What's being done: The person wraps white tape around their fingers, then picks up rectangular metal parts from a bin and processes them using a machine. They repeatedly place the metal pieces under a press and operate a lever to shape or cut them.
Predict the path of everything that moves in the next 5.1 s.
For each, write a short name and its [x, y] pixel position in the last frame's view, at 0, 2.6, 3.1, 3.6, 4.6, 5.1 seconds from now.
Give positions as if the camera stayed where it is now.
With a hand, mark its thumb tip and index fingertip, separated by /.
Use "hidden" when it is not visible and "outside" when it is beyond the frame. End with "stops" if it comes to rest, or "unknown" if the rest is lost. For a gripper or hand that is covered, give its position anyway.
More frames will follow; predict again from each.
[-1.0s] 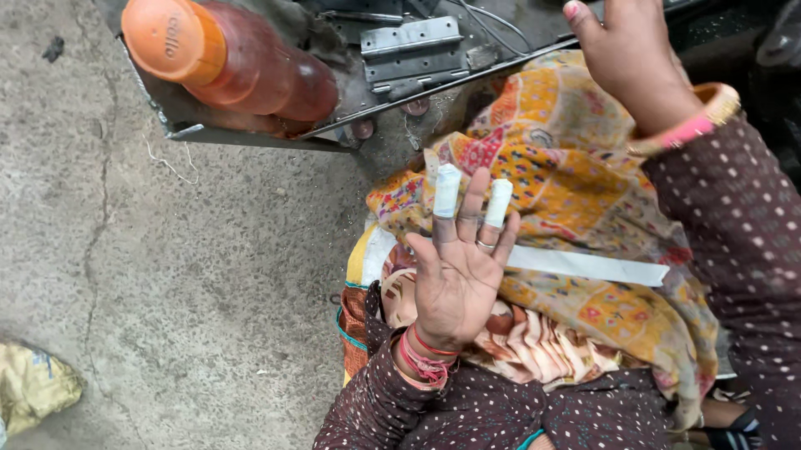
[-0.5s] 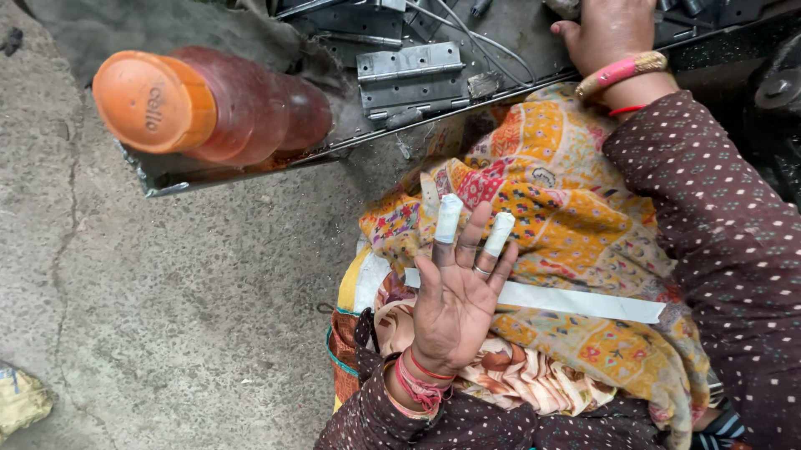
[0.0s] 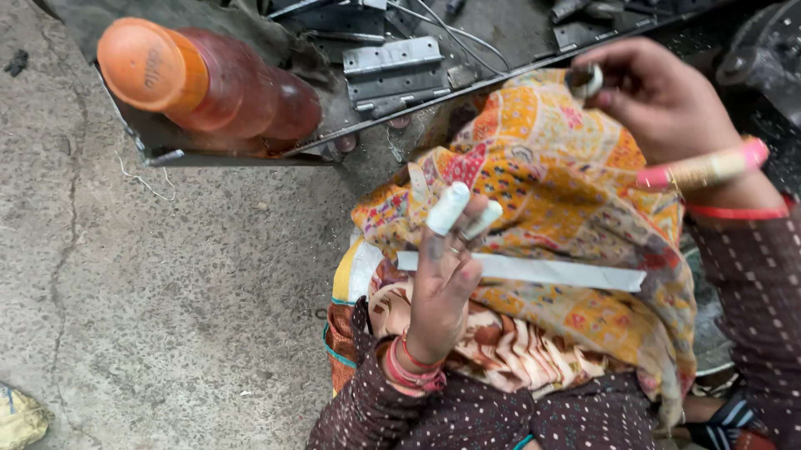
left hand: [475, 259]/[456, 191] [412, 236]/[446, 201] [454, 262]/[434, 189] [547, 375]/[503, 267] [551, 375]/[529, 262] [382, 223]/[415, 170]

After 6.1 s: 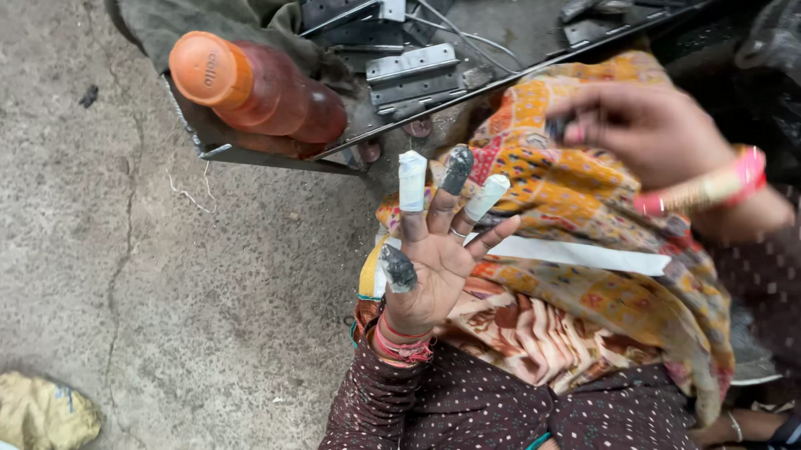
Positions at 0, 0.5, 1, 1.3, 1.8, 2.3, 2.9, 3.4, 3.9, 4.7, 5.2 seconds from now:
left hand: [395, 252]/[428, 178] [517, 384]/[531, 268] [554, 351]/[525, 254] [454, 269]/[440, 236] [470, 205]/[464, 172] [479, 226]/[493, 213] [304, 395]/[316, 373] [565, 277]/[567, 226] [523, 240]/[505, 193] outside outside
right hand: [574, 131]/[558, 113] [594, 311]/[586, 291] [650, 312]/[671, 252] [670, 319]/[723, 269] [671, 268]/[696, 232] [716, 324]/[739, 291] [586, 432]/[564, 398] [663, 298]/[686, 253] [679, 203]/[682, 196] [577, 222]/[574, 197] [572, 231]/[567, 218]

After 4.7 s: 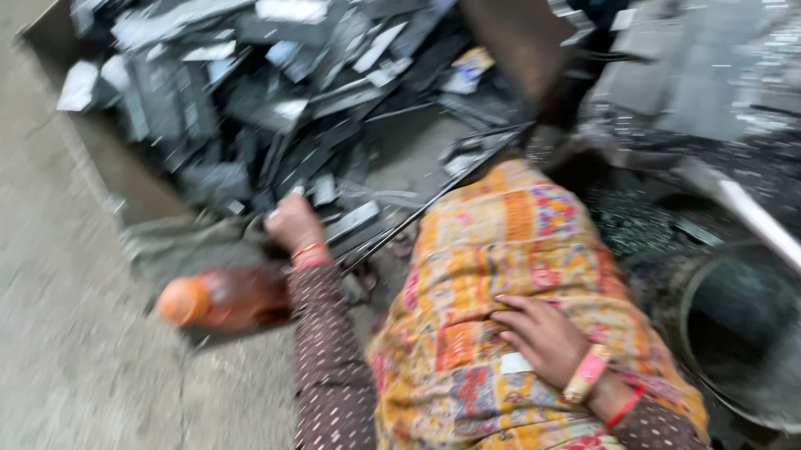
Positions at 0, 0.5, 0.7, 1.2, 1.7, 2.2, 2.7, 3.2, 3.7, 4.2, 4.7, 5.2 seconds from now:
steel hinge: hidden [552, 73] [679, 113] [690, 113] [686, 120] [691, 115] [675, 99] stops
metal machine lever handle: [755, 215] [755, 215] [755, 215] [755, 215] [700, 222] [643, 251] [728, 219] stops
small orange and blue packet: [469, 69] [469, 69] [469, 69] [469, 69] [469, 69] [469, 69] [469, 69] [452, 104] [725, 300] hidden hidden hidden
left hand: [295, 195]/[300, 198] [565, 121]/[572, 109] [695, 125]/[705, 101] [675, 160]/[668, 142] [674, 162]/[668, 151] [670, 161]/[665, 151] [444, 165]/[432, 147] [413, 177]/[404, 164] [475, 164]/[466, 153] [497, 174]/[486, 166] [482, 176]/[470, 170] [603, 207]/[611, 176]
right hand: [505, 335]/[497, 313] [510, 340]/[505, 329] [512, 342]/[517, 339] [567, 345]/[555, 329] [686, 234]/[712, 232] [635, 276]/[659, 279] [468, 142]/[464, 116] [440, 117]/[443, 113] [745, 319]/[763, 301] outside outside [796, 232]/outside

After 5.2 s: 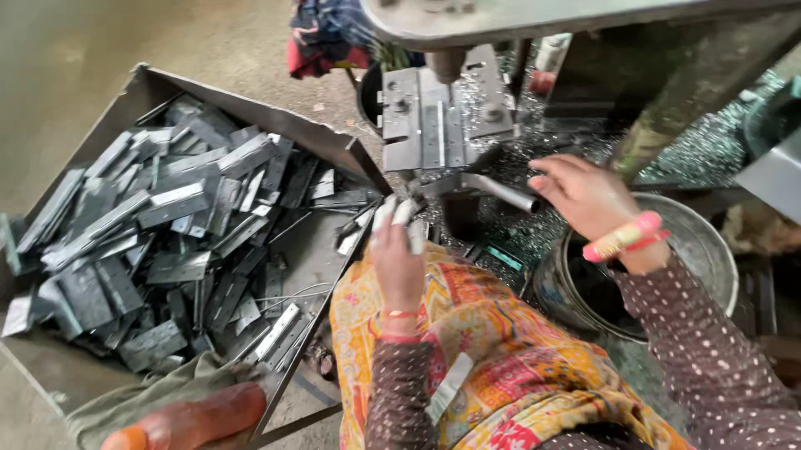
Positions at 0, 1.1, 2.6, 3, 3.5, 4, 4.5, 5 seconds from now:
steel hinge: [441, 134] [436, 116] [436, 163] [406, 136] [438, 138] [440, 129] [442, 118] [442, 115]
metal machine lever handle: [504, 194] [490, 214] [465, 204] [476, 204] [489, 203] [497, 231] stops
left hand: [415, 235]/[403, 212] [441, 151]/[438, 146] [423, 186]/[421, 178] [429, 147]/[417, 145] [442, 171]/[437, 163] [442, 158]/[438, 152] [443, 148]/[440, 142] [444, 148]/[438, 140]
right hand: [528, 184]/[529, 166] [500, 240]/[517, 225] [479, 186]/[505, 159] [486, 170]/[517, 142] [496, 180]/[519, 159] [501, 251]/[521, 239] [505, 248]/[523, 235] [507, 249]/[524, 242]

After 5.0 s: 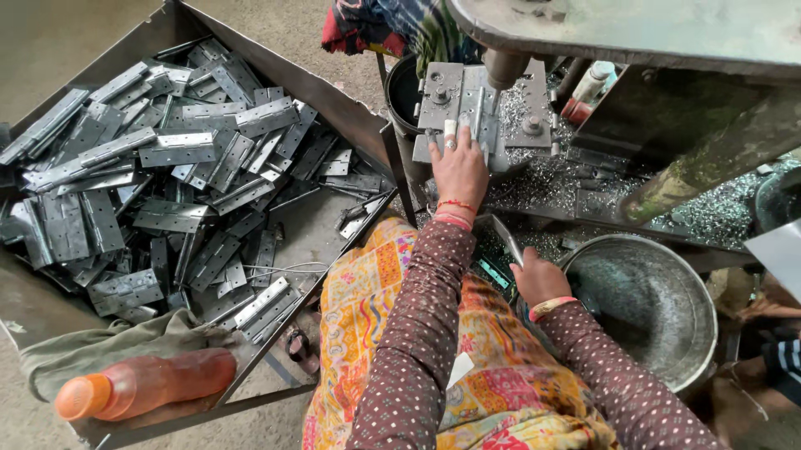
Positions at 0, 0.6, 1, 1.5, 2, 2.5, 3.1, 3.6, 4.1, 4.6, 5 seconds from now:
steel hinge: [479, 117] [479, 102] [481, 91] [473, 76] [473, 76] [473, 76] [473, 76] [473, 76] [473, 76] hidden hidden
steel hinge: hidden hidden hidden [291, 164] [302, 155] [317, 178] [438, 149] [472, 134] [476, 124] [476, 112] [478, 102]
metal machine lever handle: [508, 241] [506, 240] [511, 249] [507, 215] [500, 212] [502, 213] [514, 218] [511, 217] [512, 216] [513, 219] [512, 225]
left hand: [475, 151]/[470, 142] [476, 155]/[476, 152] [475, 137]/[473, 137] [349, 175]/[334, 166] [337, 164]/[329, 148] [292, 193]/[278, 182] [432, 169]/[396, 149] [483, 172]/[470, 160] [474, 155]/[469, 150] [475, 148]/[473, 141] [479, 144]/[478, 144]
right hand: [511, 263]/[529, 259] [509, 270]/[527, 261] [512, 271]/[531, 262] [513, 227]/[526, 212] [511, 226]/[520, 214] [509, 224]/[518, 212] [514, 230]/[526, 212] [510, 248]/[534, 231] [516, 246]/[537, 234] [517, 248]/[539, 235] [515, 254]/[534, 241]

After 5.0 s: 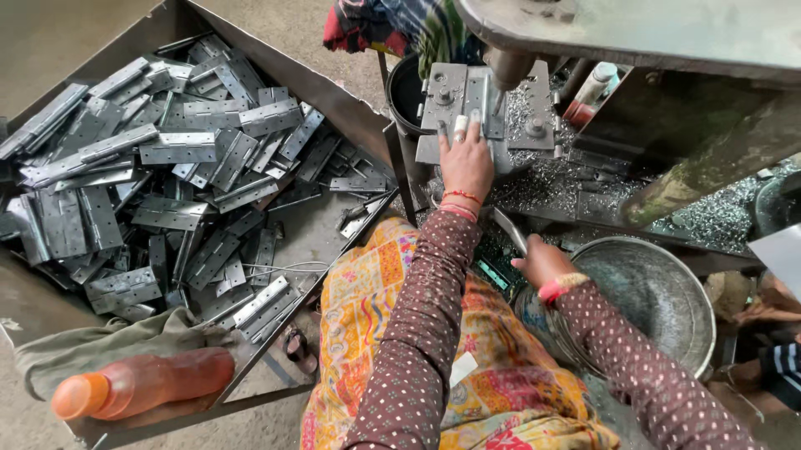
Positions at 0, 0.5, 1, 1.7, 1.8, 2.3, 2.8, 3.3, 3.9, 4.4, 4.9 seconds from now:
steel hinge: [486, 108] [481, 102] [481, 85] [478, 153] [497, 145] [468, 149] [481, 136] [478, 117] [478, 103] [477, 94] [479, 83]
left hand: [483, 150]/[482, 149] [480, 150]/[479, 146] [474, 134]/[475, 136] [488, 183]/[487, 174] [490, 164]/[487, 162] [473, 173]/[447, 162] [476, 166]/[471, 158] [478, 148]/[475, 139] [477, 143]/[476, 144] [477, 130]/[473, 131] [477, 126]/[476, 127]
right hand: [514, 261]/[533, 250] [510, 266]/[528, 259] [508, 270]/[526, 263] [536, 212]/[557, 196] [536, 213]/[559, 197] [535, 216]/[554, 202] [509, 263]/[533, 245] [512, 258]/[532, 246] stops

